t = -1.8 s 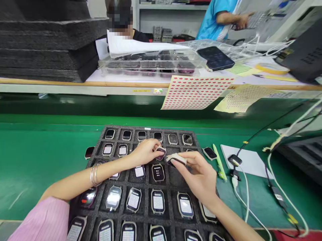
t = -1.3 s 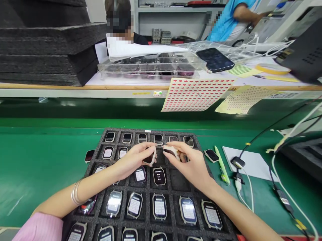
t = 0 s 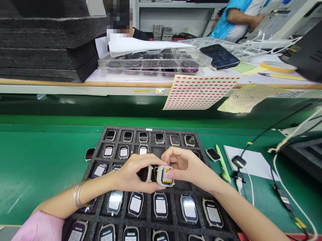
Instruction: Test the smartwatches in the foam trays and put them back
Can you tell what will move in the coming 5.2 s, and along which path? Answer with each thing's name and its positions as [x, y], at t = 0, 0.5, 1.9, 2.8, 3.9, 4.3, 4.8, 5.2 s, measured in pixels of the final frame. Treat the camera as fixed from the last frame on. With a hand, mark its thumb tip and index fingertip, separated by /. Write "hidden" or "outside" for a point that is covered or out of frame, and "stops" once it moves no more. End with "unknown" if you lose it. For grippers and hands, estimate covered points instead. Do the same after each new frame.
silver smartwatch: [145, 174] [143, 162] [147, 153] [148, 155] [147, 154] [146, 153] [148, 151] [151, 152]
silver smartwatch: [166, 175] [164, 163] [172, 155] [172, 155] [171, 156] [174, 157] [169, 152] [172, 153]
left hand: [163, 186]/[168, 167] [162, 171]/[162, 155] [152, 158]/[156, 143] [152, 161]/[157, 148] [151, 158]/[156, 146] [151, 158]/[155, 145] [155, 157]/[154, 143] [151, 158]/[154, 144]
right hand: [165, 176]/[167, 164] [167, 169]/[161, 149] [177, 156]/[165, 144] [176, 156]/[167, 145] [175, 158]/[167, 146] [179, 160]/[170, 147] [174, 150]/[164, 140] [175, 150]/[167, 139]

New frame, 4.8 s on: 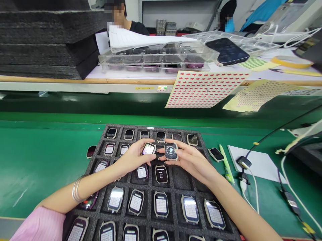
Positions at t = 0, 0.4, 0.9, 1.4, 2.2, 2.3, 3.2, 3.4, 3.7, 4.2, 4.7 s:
silver smartwatch: [148, 150] [151, 151] [152, 152] [155, 152] [161, 151] [159, 153] [155, 155] stops
silver smartwatch: [171, 151] [174, 152] [175, 153] [181, 153] [180, 155] [180, 155] [180, 155] [180, 155] hidden hidden hidden
silver smartwatch: hidden hidden hidden [194, 158] [200, 158] [200, 158] [187, 148] [183, 146] [170, 146] [166, 149] [165, 150]
silver smartwatch: [112, 133] [112, 133] [112, 133] [112, 133] [112, 133] [112, 133] [110, 135] [107, 129] [129, 143] [130, 149] [132, 151]
left hand: [156, 156]/[156, 142] [152, 157]/[155, 142] [153, 159]/[156, 144] [160, 154]/[157, 146] [163, 161]/[166, 148] [162, 162]/[163, 145] [117, 133]/[113, 133] [115, 123]/[116, 126] [140, 148]/[142, 138] [140, 153]/[140, 135] [140, 156]/[141, 136]
right hand: [176, 150]/[166, 139] [177, 150]/[169, 138] [174, 152]/[169, 139] [177, 160]/[174, 146] [191, 157]/[194, 159] [192, 157]/[194, 158] [191, 147]/[186, 136] [189, 142]/[178, 133] [175, 141]/[165, 132] [170, 146]/[163, 137] [170, 148]/[161, 137]

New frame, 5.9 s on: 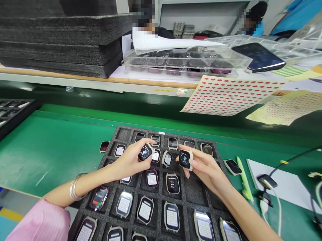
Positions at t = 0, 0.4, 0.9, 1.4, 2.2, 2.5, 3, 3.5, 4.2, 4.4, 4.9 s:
silver smartwatch: [185, 159] [185, 159] [187, 160] [181, 161] [178, 165] [179, 164] [179, 162] [181, 165] stops
silver smartwatch: [146, 152] [146, 152] [146, 152] [153, 154] [155, 159] [151, 159] stops
left hand: [150, 157]/[156, 144] [150, 157]/[156, 143] [149, 158]/[156, 144] [157, 162]/[158, 146] [159, 166]/[161, 151] [157, 167]/[161, 154] [156, 167]/[162, 152] [156, 167]/[161, 151] [155, 166]/[161, 151] stops
right hand: [189, 160]/[180, 145] [189, 159]/[179, 145] [191, 161]/[181, 146] [183, 160]/[174, 148] [178, 165]/[173, 146] [181, 164]/[173, 146] [184, 163]/[176, 147] [187, 165]/[177, 151] [187, 168]/[175, 155] stops

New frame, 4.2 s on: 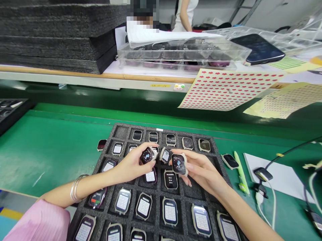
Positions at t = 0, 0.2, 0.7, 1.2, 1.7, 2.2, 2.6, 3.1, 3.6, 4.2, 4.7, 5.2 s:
right hand: [184, 163]/[172, 151] [184, 164]/[172, 151] [183, 163]/[172, 151] [185, 163]/[173, 148] [180, 159]/[170, 149] [176, 160]/[169, 147] [178, 161]/[170, 146] [178, 168]/[170, 150] [179, 167]/[171, 151] [178, 165]/[169, 151] stops

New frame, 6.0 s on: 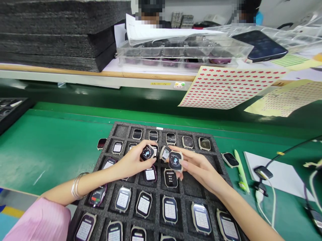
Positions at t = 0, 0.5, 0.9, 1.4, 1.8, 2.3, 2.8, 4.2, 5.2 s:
silver smartwatch: [176, 161] [176, 161] [176, 160] [175, 163] [206, 158] [212, 162] stops
silver smartwatch: [147, 153] [153, 154] [154, 155] [154, 156] [152, 159] [146, 154] [121, 130] stops
silver smartwatch: [204, 143] [204, 143] [204, 143] [204, 143] [204, 143] [204, 143] [202, 143] [177, 151] [177, 155]
silver smartwatch: [137, 134] [137, 134] [137, 134] [137, 134] [137, 134] [137, 134] [137, 134] [148, 147] [150, 149]
left hand: [154, 159]/[157, 145] [156, 160]/[160, 145] [156, 160]/[160, 147] [156, 162]/[159, 148] [159, 159]/[159, 152] [152, 164]/[152, 145] [125, 133]/[124, 125] [156, 152]/[159, 140] [155, 154]/[160, 139]
right hand: [178, 161]/[169, 146] [177, 160]/[170, 142] [177, 159]/[170, 144] [174, 174]/[168, 148] [203, 162]/[201, 149] [212, 153]/[204, 145] [198, 140]/[203, 143] [182, 148]/[173, 137] [183, 154]/[173, 141]

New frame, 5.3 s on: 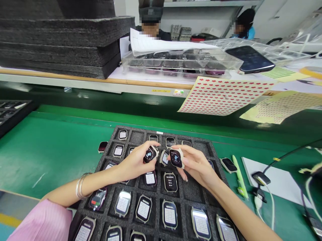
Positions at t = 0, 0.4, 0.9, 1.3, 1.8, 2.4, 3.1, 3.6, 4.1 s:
right hand: [182, 158]/[173, 147] [182, 159]/[173, 148] [181, 159]/[172, 148] [183, 159]/[174, 148] [177, 154]/[169, 147] [175, 157]/[168, 147] [175, 165]/[168, 149] stops

